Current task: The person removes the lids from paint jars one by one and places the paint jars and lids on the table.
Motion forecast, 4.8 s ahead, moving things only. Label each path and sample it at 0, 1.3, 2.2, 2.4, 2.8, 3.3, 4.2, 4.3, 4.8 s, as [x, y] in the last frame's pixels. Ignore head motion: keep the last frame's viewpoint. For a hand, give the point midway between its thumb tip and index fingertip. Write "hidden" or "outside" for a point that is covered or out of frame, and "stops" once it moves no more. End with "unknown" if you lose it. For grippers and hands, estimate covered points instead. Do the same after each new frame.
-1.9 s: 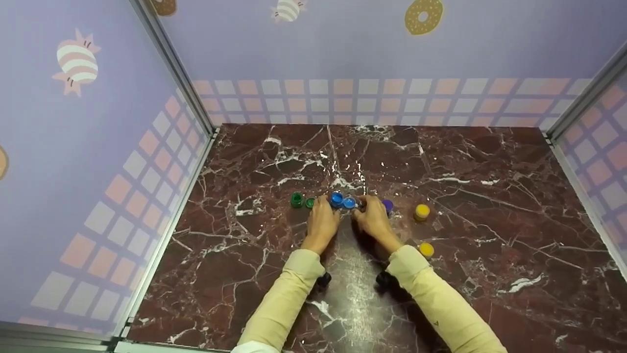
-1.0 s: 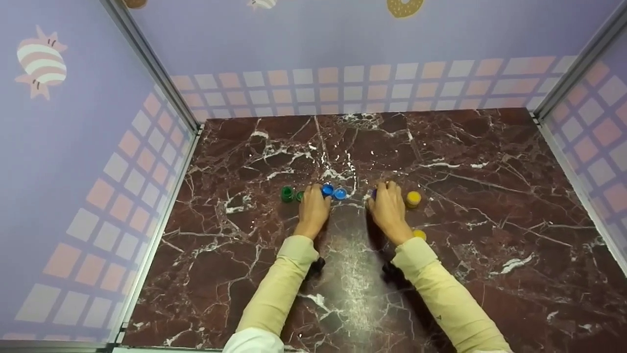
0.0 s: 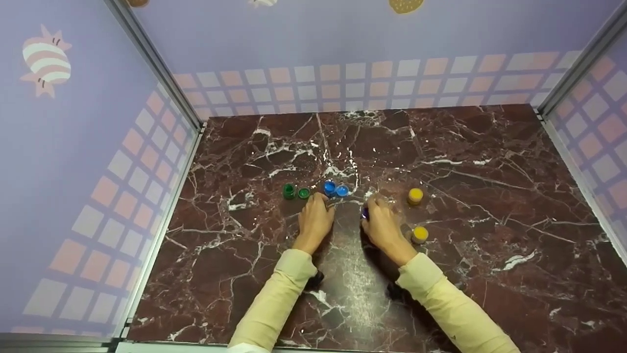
purple paint jar: [365, 214] [360, 233] [353, 241] [353, 242] [352, 243] stops
purple jar lid: [365, 211] [360, 230] [355, 238] [355, 238] [355, 239] [353, 240] stops
left hand: [327, 198] [343, 229] [347, 237] [347, 239] [344, 241] [344, 242] [347, 242] stops
right hand: [361, 208] [354, 226] [349, 236] [349, 236] [345, 236] [350, 239] stops

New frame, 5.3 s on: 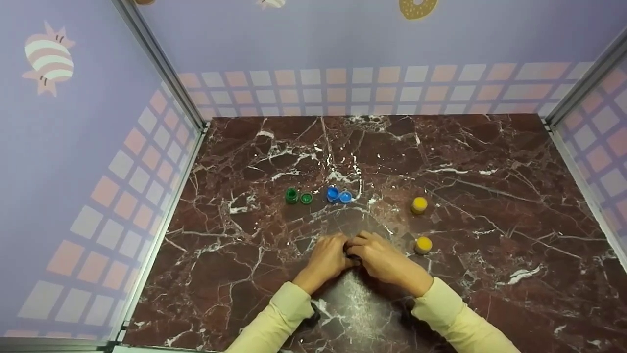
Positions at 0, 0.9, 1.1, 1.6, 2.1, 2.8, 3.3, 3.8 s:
right hand: [351, 252] [355, 230] [353, 238] [351, 244] [350, 244] [345, 247] [349, 253] [350, 255]

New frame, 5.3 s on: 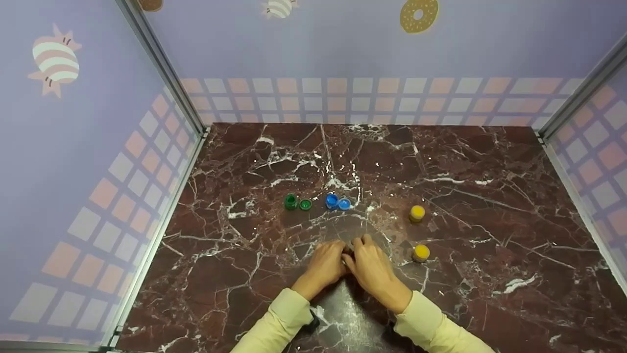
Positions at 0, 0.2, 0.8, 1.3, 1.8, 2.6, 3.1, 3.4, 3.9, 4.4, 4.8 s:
right hand: [346, 248] [346, 248] [348, 252] [346, 253] [346, 259] [351, 262] [345, 252] [353, 240] [348, 248] stops

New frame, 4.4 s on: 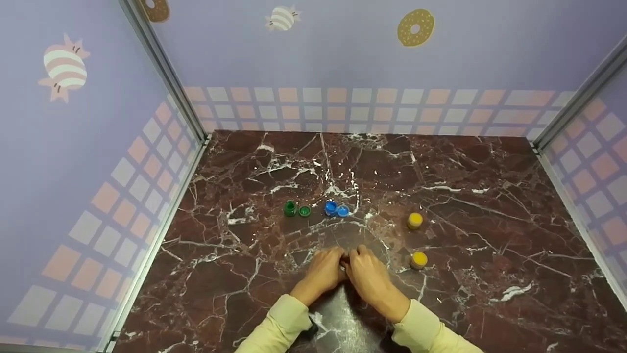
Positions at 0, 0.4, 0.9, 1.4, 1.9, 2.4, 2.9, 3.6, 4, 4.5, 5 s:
right hand: [348, 258] [345, 258] [345, 263] [347, 267] [349, 267] [348, 255] [353, 245] [347, 256] [348, 259] stops

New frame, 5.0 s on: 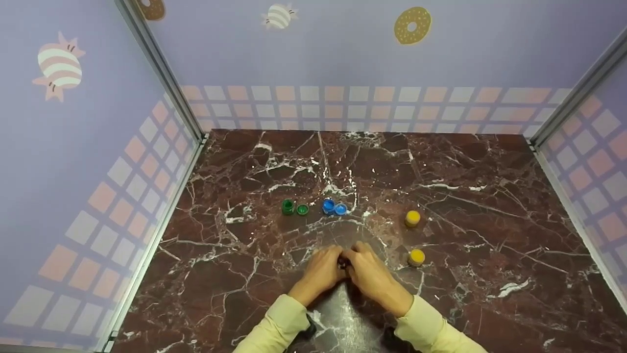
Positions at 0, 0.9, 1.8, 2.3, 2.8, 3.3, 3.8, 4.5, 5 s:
purple paint jar: [345, 264] [346, 264] [352, 264] [351, 264] [349, 262] [340, 259] [329, 256] [311, 251] [297, 247]
purple jar lid: [345, 261] [347, 261] [360, 250] [368, 249] [371, 251] [367, 256] [361, 257] [353, 256] [342, 252]
left hand: [342, 262] [343, 261] [346, 260] [346, 261] [348, 259] [339, 255] [327, 252] [311, 248] [298, 243]
right hand: [345, 259] [347, 258] [355, 247] [363, 247] [366, 248] [362, 250] [356, 251] [348, 252] [337, 247]

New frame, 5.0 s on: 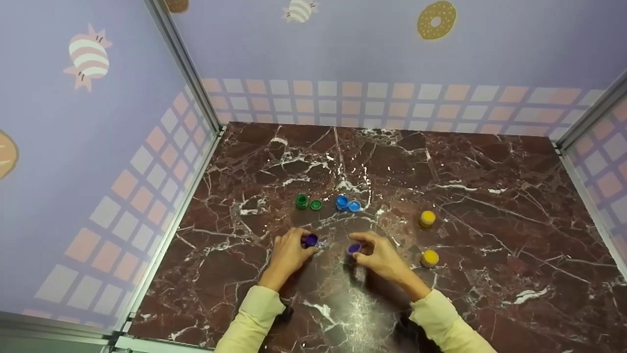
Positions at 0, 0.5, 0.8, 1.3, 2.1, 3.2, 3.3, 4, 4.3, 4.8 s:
purple paint jar: [310, 241] [301, 236] [297, 231] [296, 227] stops
purple jar lid: [354, 249] [348, 245] [346, 245] [338, 235] [321, 222] [314, 226] stops
left hand: [311, 237] [301, 232] [297, 228] stops
right hand: [349, 243] [345, 241] [341, 239] [333, 229] [317, 217] [309, 222] stops

